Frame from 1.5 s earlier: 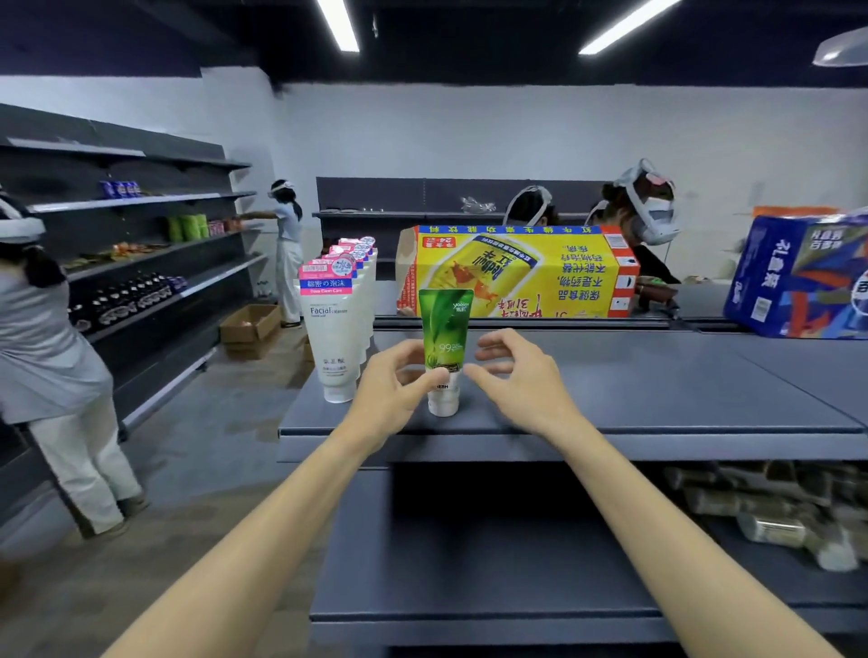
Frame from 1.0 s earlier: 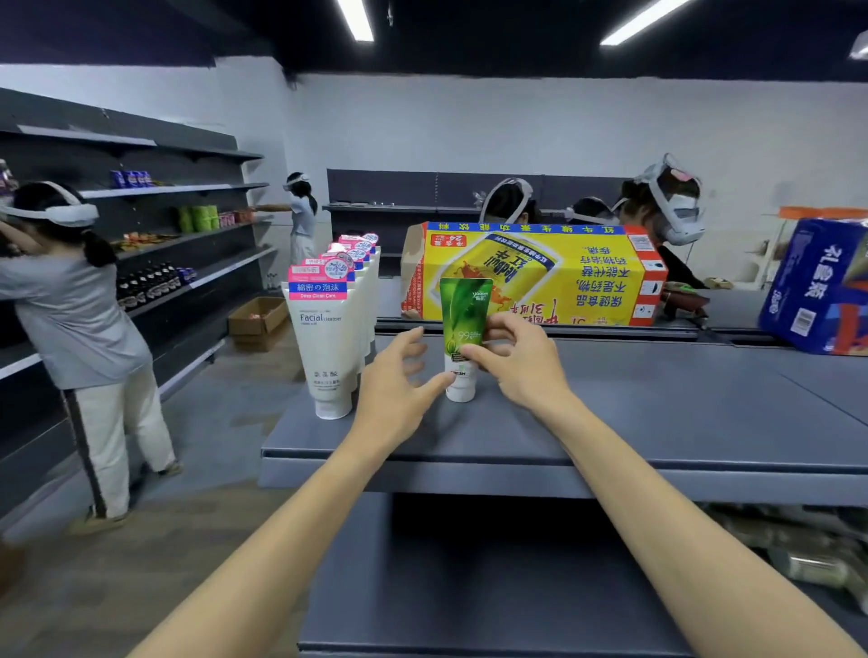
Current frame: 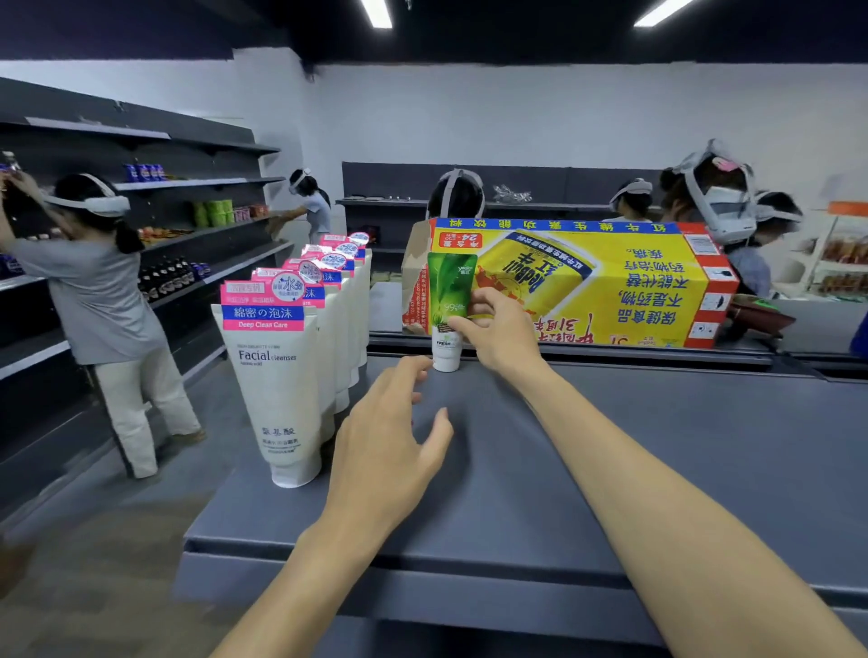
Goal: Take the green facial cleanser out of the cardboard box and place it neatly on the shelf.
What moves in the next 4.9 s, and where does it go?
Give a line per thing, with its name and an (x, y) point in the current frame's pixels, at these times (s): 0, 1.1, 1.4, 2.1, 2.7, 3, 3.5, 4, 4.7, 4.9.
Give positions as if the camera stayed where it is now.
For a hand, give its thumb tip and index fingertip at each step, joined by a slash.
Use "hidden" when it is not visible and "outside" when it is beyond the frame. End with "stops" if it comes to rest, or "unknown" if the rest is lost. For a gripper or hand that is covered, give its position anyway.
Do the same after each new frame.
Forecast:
dark green cleanser tube with white cap: (449, 307) (448, 289) stops
left hand: (443, 411)/(432, 362) (460, 430)/(457, 374) (466, 463)/(458, 402) outside outside outside outside outside outside outside
right hand: (447, 318)/(459, 302) (492, 345)/(513, 310) (514, 378)/(533, 329) outside outside outside outside outside outside outside

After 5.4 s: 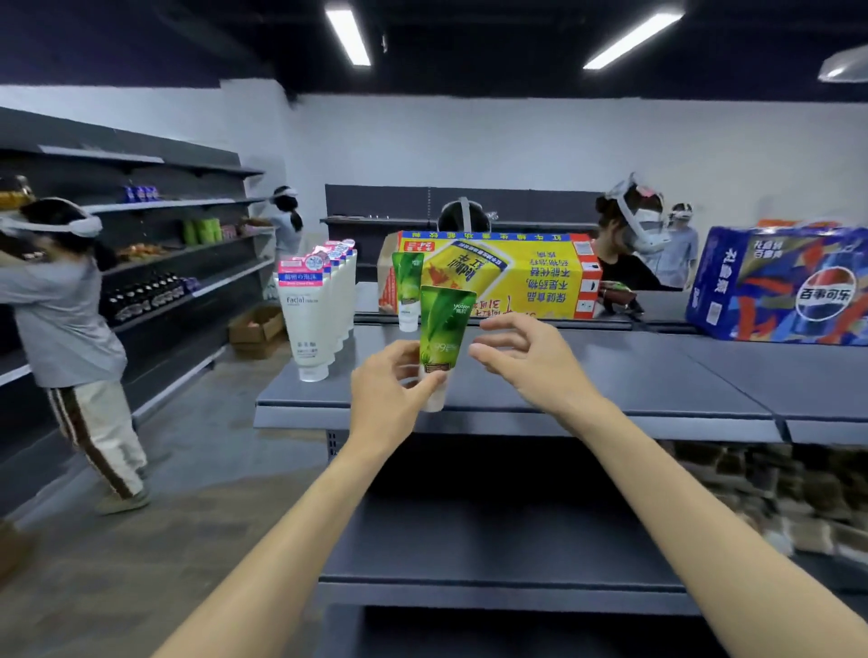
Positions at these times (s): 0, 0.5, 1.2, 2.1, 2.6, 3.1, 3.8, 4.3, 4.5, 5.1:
dark green cleanser tube with white cap: (442, 339) (416, 317) (408, 300) (409, 295) (409, 295) (407, 292) stops
left hand: (446, 374)/(434, 353) (424, 342)/(414, 327) (408, 318)/(406, 309) (412, 306)/(405, 300) (407, 313)/(398, 301) (412, 321)/(404, 308) (383, 480)/(373, 467) outside outside outside
right hand: (471, 349)/(479, 329) (445, 341)/(453, 327) (424, 321)/(434, 312) (428, 311)/(438, 301) (431, 312)/(442, 301) (440, 315)/(449, 300) (418, 471)/(431, 442) outside/(466, 651) outside outside

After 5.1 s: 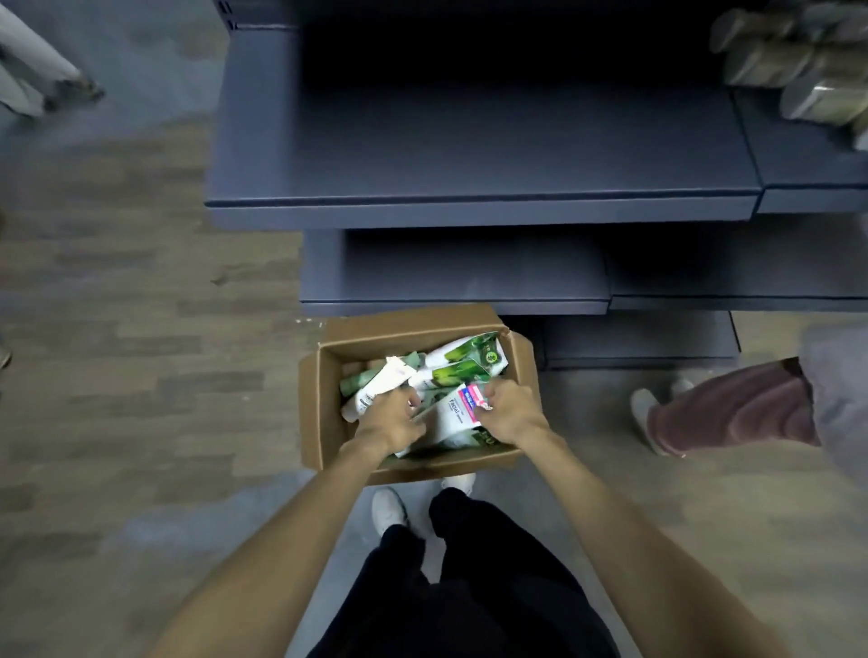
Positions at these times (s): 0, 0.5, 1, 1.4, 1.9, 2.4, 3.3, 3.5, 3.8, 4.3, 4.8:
white cleanser tube with pink and blue label: (450, 415) (451, 408) (442, 400) (380, 316) outside hidden outside outside outside stops
left hand: (424, 425)/(420, 410) (423, 447)/(418, 411) (423, 433)/(413, 405) (390, 367)/(366, 342) (104, 23)/outside unknown
right hand: (477, 410)/(486, 409) (467, 424)/(479, 417) (461, 412)/(472, 400) (412, 317)/(423, 294) outside unknown

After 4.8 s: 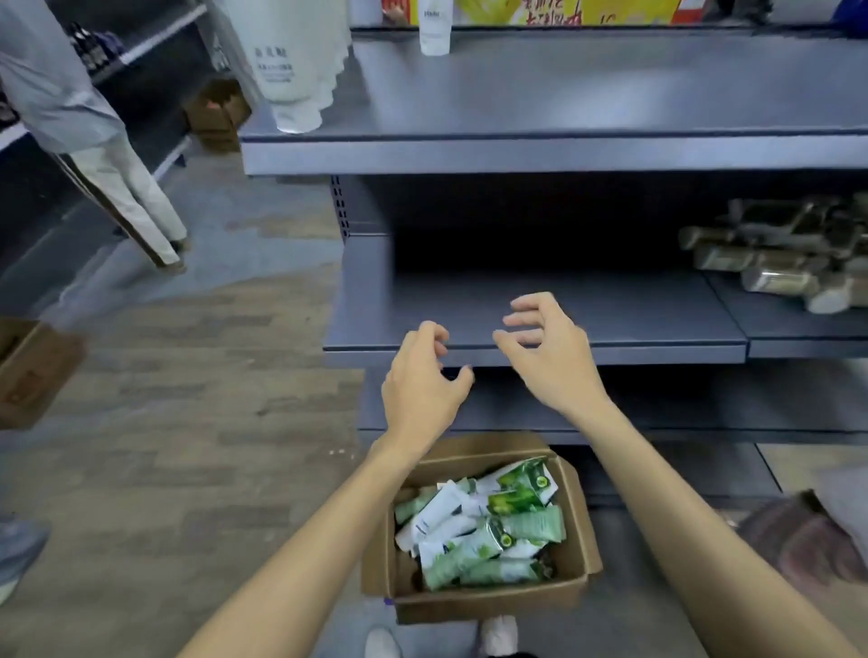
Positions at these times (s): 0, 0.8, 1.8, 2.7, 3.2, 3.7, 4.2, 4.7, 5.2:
dark green cleanser tube with white cap: (506, 503) (506, 503) (514, 505) (479, 401) (478, 26) outside outside outside outside
left hand: (469, 363)/(448, 340) (454, 541)/(447, 521) (493, 512)/(499, 494) (476, 427)/(469, 410) (489, 95)/(471, 61) (487, 45)/(468, 23) (455, 12)/outside (447, 1)/outside outside
right hand: (498, 327)/(513, 305) (502, 526)/(512, 512) (527, 540)/(533, 526) (495, 413)/(504, 390) (540, 39)/outside (526, 22)/outside (484, 7)/outside outside outside

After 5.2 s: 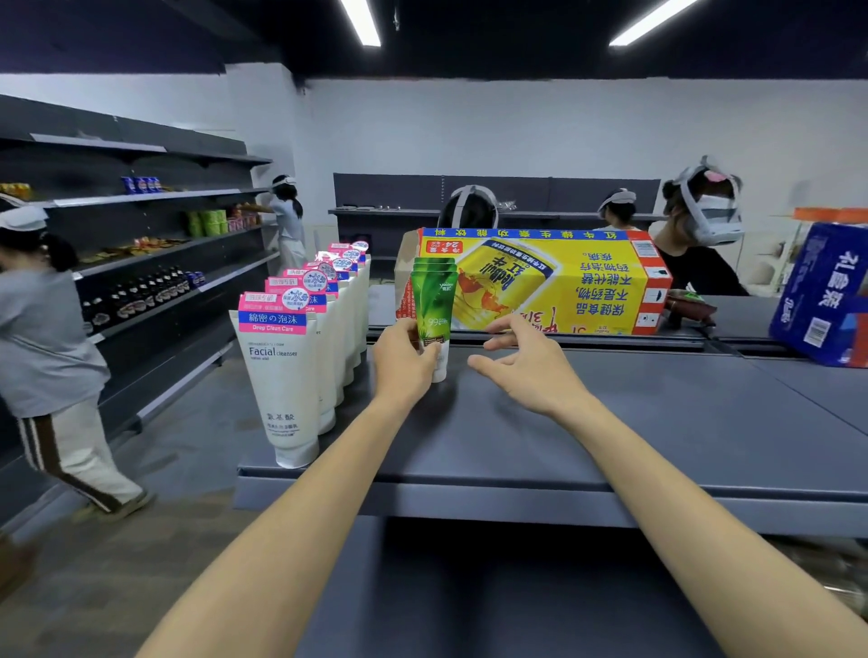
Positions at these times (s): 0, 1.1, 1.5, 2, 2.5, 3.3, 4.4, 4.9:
pale green cleanser tube with dark label: outside outside outside outside outside outside outside (450, 533)
left hand: (437, 343)/(435, 337) (455, 346)/(439, 308) (453, 408)/(447, 376) (479, 601)/(479, 557) outside outside outside (453, 621)/(428, 576)
right hand: (470, 355)/(485, 330) (489, 355)/(504, 326) (507, 395)/(520, 359) (522, 546)/(534, 497) outside outside outside (465, 601)/(504, 539)

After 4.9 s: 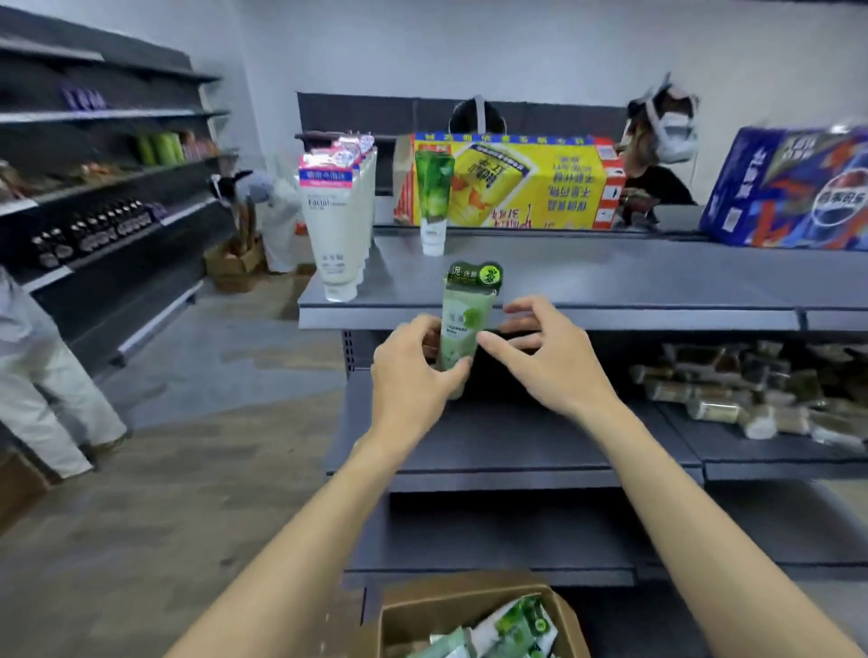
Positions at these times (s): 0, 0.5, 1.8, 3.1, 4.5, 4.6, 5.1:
pale green cleanser tube with dark label: (464, 322) (493, 230) (489, 183) (497, 184) (497, 234) hidden hidden
left hand: (470, 361)/(452, 340) (496, 269)/(476, 255) (491, 209)/(478, 202) (508, 223)/(488, 206) (524, 512)/(510, 491) (519, 548)/(511, 526) (519, 628)/(508, 602)
right hand: (480, 334)/(502, 311) (507, 249)/(525, 235) (512, 206)/(514, 196) (517, 204)/(523, 191) (546, 475)/(553, 451) (547, 507)/(553, 485) (551, 592)/(554, 572)

